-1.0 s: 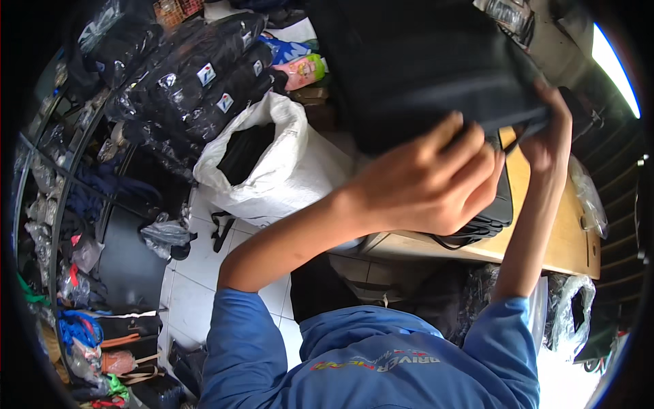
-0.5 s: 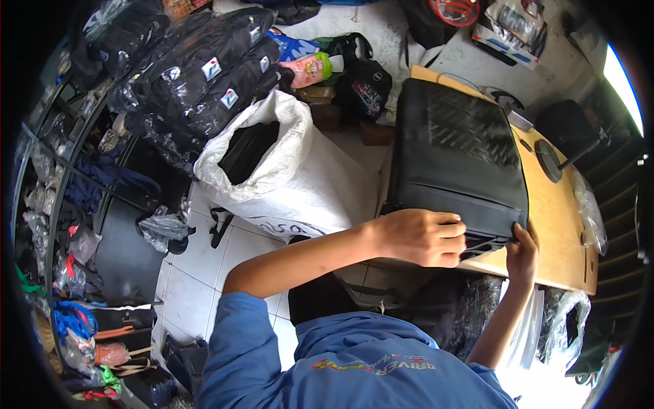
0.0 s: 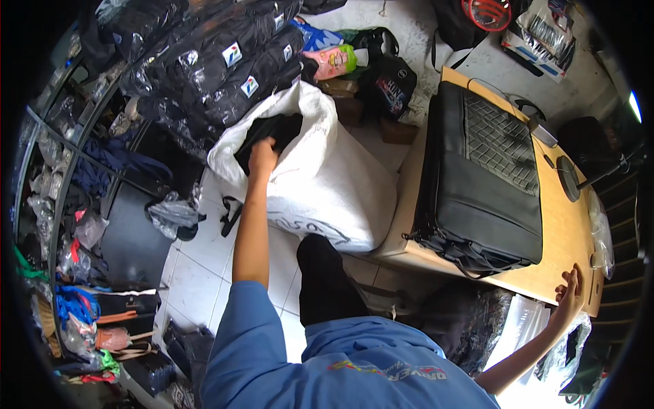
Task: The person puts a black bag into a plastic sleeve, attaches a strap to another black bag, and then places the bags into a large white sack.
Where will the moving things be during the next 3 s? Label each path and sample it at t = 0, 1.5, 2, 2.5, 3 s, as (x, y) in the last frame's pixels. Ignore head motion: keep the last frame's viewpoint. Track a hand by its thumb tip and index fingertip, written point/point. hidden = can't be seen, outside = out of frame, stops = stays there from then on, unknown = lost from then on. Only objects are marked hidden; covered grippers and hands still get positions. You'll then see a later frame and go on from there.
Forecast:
black bag with patterned front panel: (270, 136) (549, 187) (615, 259) (609, 175) (538, 205)
left hand: (278, 143)/(275, 137) (427, 244)/(441, 238) (587, 86)/(560, 12) (506, 23)/(486, 0) (434, 174)/(432, 167)
right hand: (574, 270)/(574, 262) (565, 158)/(558, 146) (598, 235)/(586, 183) unknown

